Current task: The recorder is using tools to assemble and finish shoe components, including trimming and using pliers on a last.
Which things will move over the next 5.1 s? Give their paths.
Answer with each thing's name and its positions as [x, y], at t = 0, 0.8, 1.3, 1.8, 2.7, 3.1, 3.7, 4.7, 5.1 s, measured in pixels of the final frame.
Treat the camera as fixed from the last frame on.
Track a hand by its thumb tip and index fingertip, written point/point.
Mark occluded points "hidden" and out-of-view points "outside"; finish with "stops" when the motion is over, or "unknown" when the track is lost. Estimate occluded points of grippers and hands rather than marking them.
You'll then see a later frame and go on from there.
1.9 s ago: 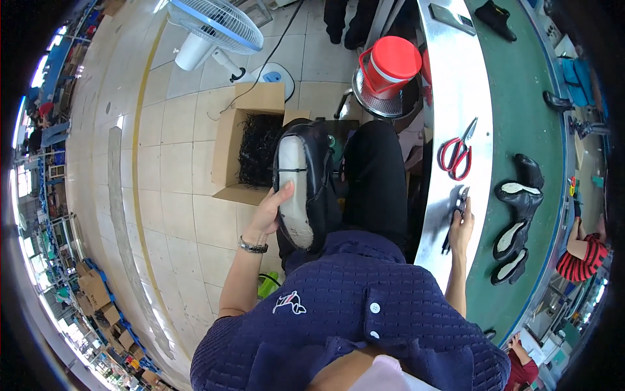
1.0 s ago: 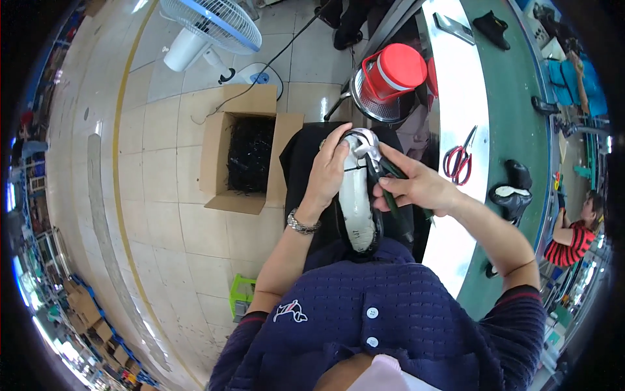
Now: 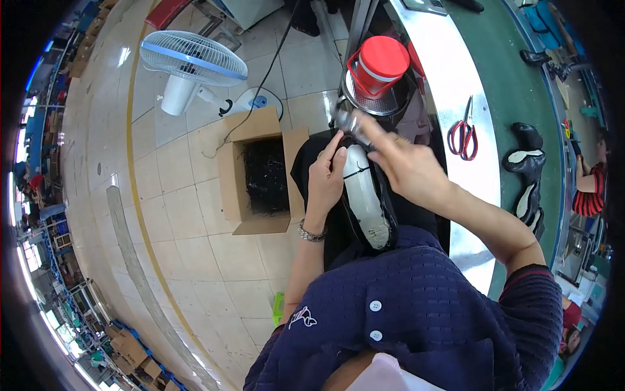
black shoe upper on a last with white insole: [367, 197] [358, 198] [355, 194] [354, 194] [358, 189] [362, 195] [356, 190] [382, 124] [385, 139]
green-handled lasting pliers: [359, 134] [370, 153] [459, 95] [448, 98] [448, 98] [448, 98] [445, 86] [437, 122] [436, 140]
red-handled scissors: [464, 132] [464, 132] [464, 132] [461, 141] [390, 220] [460, 184] [473, 148] stops
left hand: [342, 150]/[337, 135] [338, 155]/[338, 139] [351, 141]/[352, 132] [348, 154]/[337, 131] [345, 192]/[314, 174] [363, 171]/[357, 165] [270, 187]/[238, 179] [387, 135]/[373, 107] [393, 154]/[385, 119]
right hand: [385, 162]/[360, 122] [381, 169]/[363, 128] [444, 97]/[456, 90] [456, 158]/[468, 152] [384, 222]/[391, 241] [453, 191]/[456, 196] [430, 90]/[447, 85] [419, 136]/[404, 109] [424, 156]/[419, 125]

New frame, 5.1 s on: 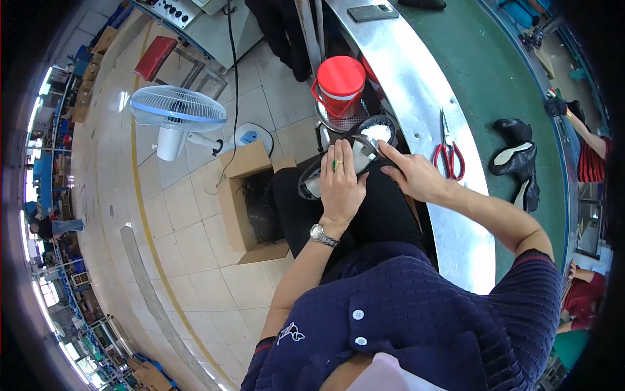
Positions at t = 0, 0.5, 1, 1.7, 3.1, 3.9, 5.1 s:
black shoe upper on a last with white insole: [355, 158] [355, 152] [354, 149] [355, 146] [341, 150] [350, 149] [340, 207]
green-handled lasting pliers: [381, 155] [368, 110] [357, 116] [349, 130] [330, 154] [325, 172] [312, 250]
left hand: [362, 173]/[344, 141] [362, 167]/[345, 141] [361, 164]/[343, 141] [362, 162]/[346, 143] [333, 173]/[319, 150] [346, 182]/[312, 155] [319, 235]/[320, 237]
right hand: [389, 170]/[379, 140] [378, 134]/[369, 101] [373, 138]/[360, 101] [368, 150]/[356, 113] [363, 160]/[343, 123] [360, 168]/[343, 134] [358, 230]/[323, 219]

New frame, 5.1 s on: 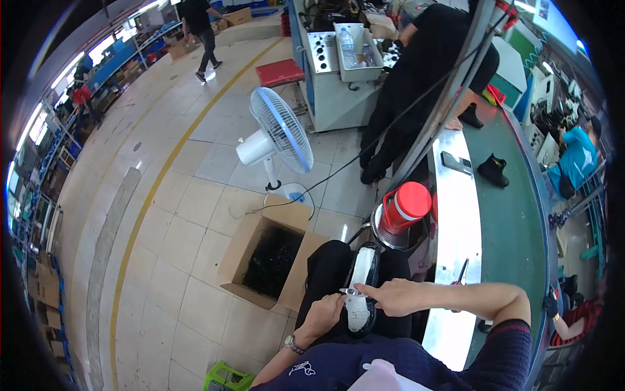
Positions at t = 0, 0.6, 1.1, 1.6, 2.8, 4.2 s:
green-handled lasting pliers: [363, 295] [371, 297] [371, 257] [363, 268] [358, 284] [387, 273]
left hand: [343, 298]/[339, 301] [351, 274]/[356, 267] [358, 279]/[354, 264] [361, 288]/[354, 267] [345, 294]/[347, 279] [371, 290]/[361, 268]
right hand: [381, 305]/[358, 286] [380, 309]/[365, 286] [376, 268]/[358, 244] [372, 281]/[356, 255] [369, 298]/[349, 273] [390, 283]/[387, 262]

